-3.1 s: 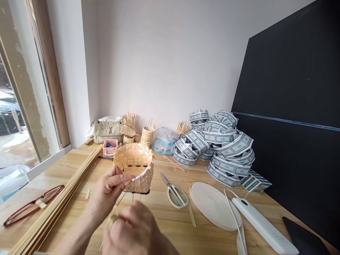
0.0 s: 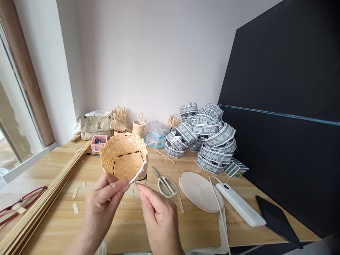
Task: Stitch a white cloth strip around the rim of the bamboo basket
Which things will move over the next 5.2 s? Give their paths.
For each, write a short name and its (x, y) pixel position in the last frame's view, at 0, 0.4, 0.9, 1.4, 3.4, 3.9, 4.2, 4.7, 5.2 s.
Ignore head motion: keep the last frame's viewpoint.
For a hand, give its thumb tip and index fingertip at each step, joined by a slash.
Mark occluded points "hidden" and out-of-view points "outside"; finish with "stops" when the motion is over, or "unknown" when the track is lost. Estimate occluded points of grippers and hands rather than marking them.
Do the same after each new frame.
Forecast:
woven bamboo basket: (125, 157) (127, 159) (132, 163) (130, 163) (124, 171) (124, 174) (126, 174) (127, 180) (127, 207)
white cloth strip: (138, 175) (143, 181) (149, 180) (106, 184) (126, 209) (119, 219) (120, 220) (127, 219) (131, 223)
needle with dark thread: (135, 185) (139, 189) (138, 190) (136, 190) hidden (124, 215) (124, 215) (127, 212) (131, 214)
left hand: (127, 185)/(134, 182) (129, 189)/(136, 185) (130, 192)/(138, 189) (127, 191)/(133, 190) (100, 210)/(112, 209) (100, 219)/(113, 215) (102, 220)/(115, 216) (112, 213)/(121, 216) (123, 215)/(128, 225)
right hand: (147, 192)/(133, 185) (146, 191)/(137, 193) (145, 192)/(132, 181) (144, 183)/(138, 187) unknown

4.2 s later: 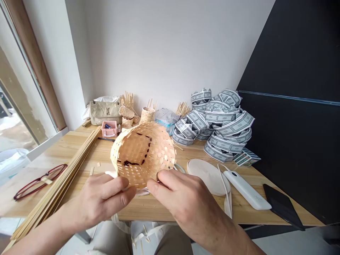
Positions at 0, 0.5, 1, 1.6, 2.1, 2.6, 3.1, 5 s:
woven bamboo basket: (143, 154) (144, 160) (147, 183) (146, 182) (144, 165) (137, 152) (141, 148) (133, 147)
white cloth strip: (141, 193) (147, 193) (151, 196) (151, 193) (145, 181) (138, 161) (133, 165) (125, 142)
needle with dark thread: (145, 189) (146, 187) (148, 189) (148, 187) (154, 171) (130, 174) (129, 173) hidden
left hand: (126, 192)/(136, 190) (133, 187)/(139, 191) (144, 188)/(148, 197) (143, 187)/(145, 192) (135, 175)/(147, 177) (128, 161)/(139, 157) (134, 163)/(142, 161) (119, 148)/(119, 150)
right hand: (160, 181)/(161, 198) (157, 180)/(159, 193) (154, 183)/(152, 192) (150, 182)/(153, 191) (167, 163)/(167, 173) (161, 183)/(157, 183) (137, 170)/(135, 174) unknown

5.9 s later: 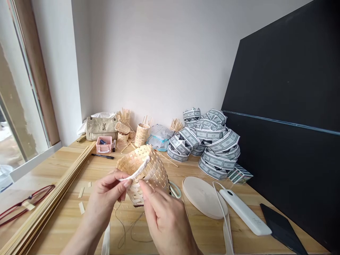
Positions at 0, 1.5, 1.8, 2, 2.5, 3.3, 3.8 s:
woven bamboo basket: (144, 173) (125, 156) (120, 153) (121, 153) (122, 152) (126, 155) (138, 163)
white cloth strip: (137, 171) (142, 175) (138, 171) (138, 171) (140, 171) (141, 173) (116, 187)
needle with dark thread: (135, 182) (136, 189) (130, 175) (130, 174) (130, 173) (136, 179) (142, 188)
left hand: (130, 180)/(130, 181) (128, 184)/(134, 182) (125, 181)/(128, 179) (124, 182)/(128, 180) (125, 181)/(129, 180) (128, 180)/(133, 181) (134, 196)/(142, 193)
right hand: (151, 192)/(137, 180) (162, 205)/(150, 196) unknown

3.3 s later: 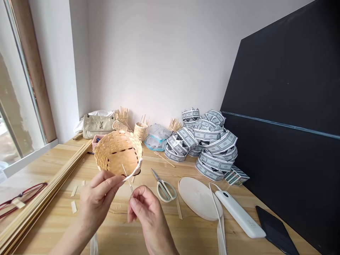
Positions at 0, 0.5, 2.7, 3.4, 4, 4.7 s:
woven bamboo basket: (119, 154) (132, 162) (129, 173) (127, 175) (132, 197) (138, 202)
white cloth strip: (133, 173) (107, 187) (135, 212) (123, 220) (128, 230) (132, 236)
needle with dark thread: (128, 178) (134, 188) (156, 225) (127, 213) (130, 218) (129, 228)
left hand: (119, 179)/(125, 181) (125, 197)/(134, 193) (105, 220)/(118, 214) (105, 222)/(116, 218) (117, 216)/(126, 229) (123, 220)/(130, 235)
right hand: (132, 197)/(132, 201) (141, 188)/(138, 199) (183, 227)/(165, 233) (140, 205)/(139, 222) (140, 204)/(135, 222) (135, 216)/(141, 239)

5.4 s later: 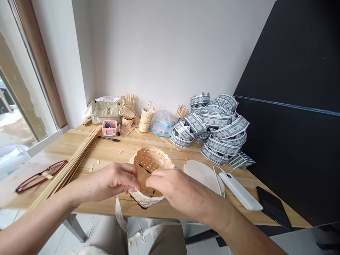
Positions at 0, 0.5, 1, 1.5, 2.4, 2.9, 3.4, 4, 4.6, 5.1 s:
woven bamboo basket: (149, 175) (149, 175) (150, 173) (151, 175) (144, 159) (136, 147) (128, 141) (137, 142) (136, 147) (121, 140)
white cloth strip: (148, 198) (145, 202) (145, 202) (146, 204) (145, 186) (141, 170) (133, 150) (140, 155) (142, 152) (129, 142)
needle with dark thread: (144, 188) (144, 193) (144, 191) (142, 196) (144, 174) (151, 171) (155, 177) (139, 158) (133, 170) (175, 167)
left hand: (138, 187)/(143, 197) (136, 190)/(139, 199) (137, 190)/(140, 202) (138, 195)/(143, 205) (137, 180)/(146, 187) (125, 167)/(133, 169) (117, 153)/(127, 144) (130, 155)/(138, 149) (129, 158)/(138, 155) (118, 150)/(125, 147)
right hand: (159, 185)/(158, 196) (153, 187)/(160, 196) (155, 186)/(156, 194) (151, 195)/(152, 204) (155, 173)/(155, 179) (157, 176)/(159, 181) (168, 201)/(166, 203) (142, 166)/(134, 166) (130, 186)/(123, 192) (210, 166)/(202, 169)

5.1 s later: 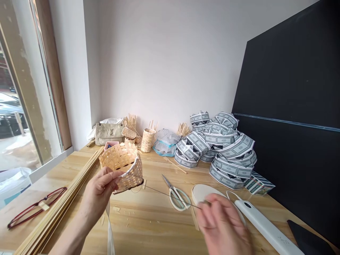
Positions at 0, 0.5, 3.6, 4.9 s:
woven bamboo basket: (122, 166) (127, 170) (115, 180) (115, 180)
white cloth strip: (130, 169) (125, 168) (129, 189) (129, 189)
needle with dark thread: (178, 199) (189, 206) (212, 226) (240, 205)
right hand: (215, 199)/(207, 202) (195, 205)/(196, 211) (273, 203)/(273, 209) (313, 186)/(305, 186)

